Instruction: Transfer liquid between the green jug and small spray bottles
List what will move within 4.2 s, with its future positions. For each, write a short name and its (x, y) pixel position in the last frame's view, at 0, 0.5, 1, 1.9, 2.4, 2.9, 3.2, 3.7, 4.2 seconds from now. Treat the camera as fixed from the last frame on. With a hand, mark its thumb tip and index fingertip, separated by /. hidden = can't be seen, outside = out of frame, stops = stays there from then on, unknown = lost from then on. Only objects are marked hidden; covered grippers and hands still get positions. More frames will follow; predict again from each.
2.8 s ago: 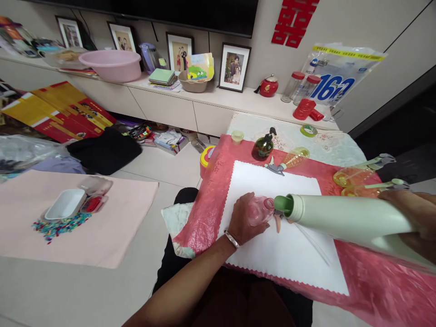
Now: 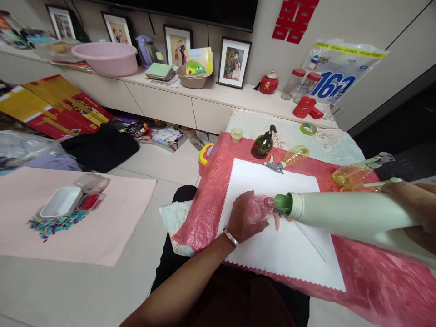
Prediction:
pale green detergent jug: hidden hidden (359, 216) (328, 174) (336, 172) stops
grey and pink trigger spray head: (278, 216) (278, 216) (278, 216) (278, 216) (278, 216) (311, 203) (426, 201) (337, 189) (281, 198)
left hand: (268, 224)/(253, 193) (268, 224)/(253, 193) (265, 222)/(252, 193) (260, 219)/(252, 192) (262, 220)/(253, 192) (265, 223)/(252, 192) stops

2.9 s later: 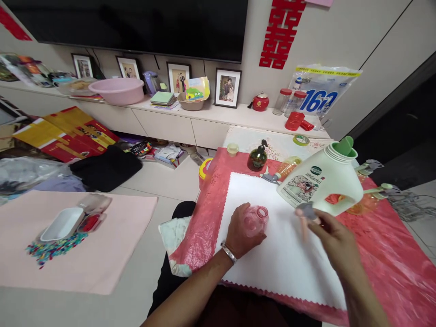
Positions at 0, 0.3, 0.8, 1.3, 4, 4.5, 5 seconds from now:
grey and pink trigger spray head: (306, 213) (395, 205) (320, 197) (274, 209) (264, 203) stops
right hand: (308, 219)/(310, 212) (382, 208)/(366, 192) (294, 199)/(294, 182) (268, 214)/(262, 205) (262, 217)/(260, 207) (259, 216)/(262, 206) (259, 217)/(259, 208)

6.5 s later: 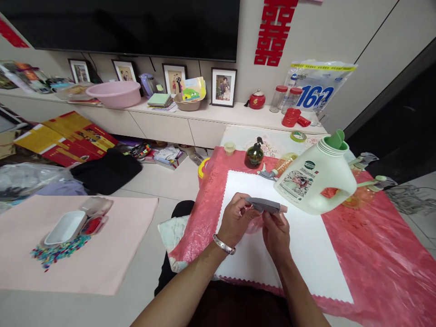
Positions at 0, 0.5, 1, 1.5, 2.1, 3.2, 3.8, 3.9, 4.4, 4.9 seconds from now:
clear pink spray bottle: (255, 223) (252, 224) (251, 222) (252, 223) (251, 223) (250, 223) (249, 224) (249, 224) (258, 219) (289, 221)
grey and pink trigger spray head: (264, 205) (260, 207) (255, 200) (257, 203) (255, 203) (253, 203) (254, 204) (254, 204) (288, 199) (339, 193)
right hand: (263, 212)/(259, 203) (260, 213)/(258, 203) (261, 210)/(256, 199) (261, 212)/(257, 203) (257, 212)/(257, 203) (258, 212)/(254, 205) (256, 210)/(254, 204) (256, 210)/(255, 204) (277, 209)/(273, 199) (326, 208)/(320, 196)

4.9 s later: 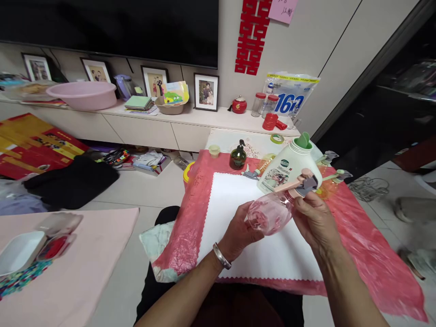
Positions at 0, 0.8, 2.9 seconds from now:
clear pink spray bottle: (268, 214) (346, 208) (333, 205)
grey and pink trigger spray head: (304, 184) (380, 194) (356, 196)
left hand: (265, 236)/(257, 203) (244, 233)/(251, 221) (262, 171)/(259, 167)
right hand: (295, 198)/(291, 189) (381, 192)/(375, 192) unknown

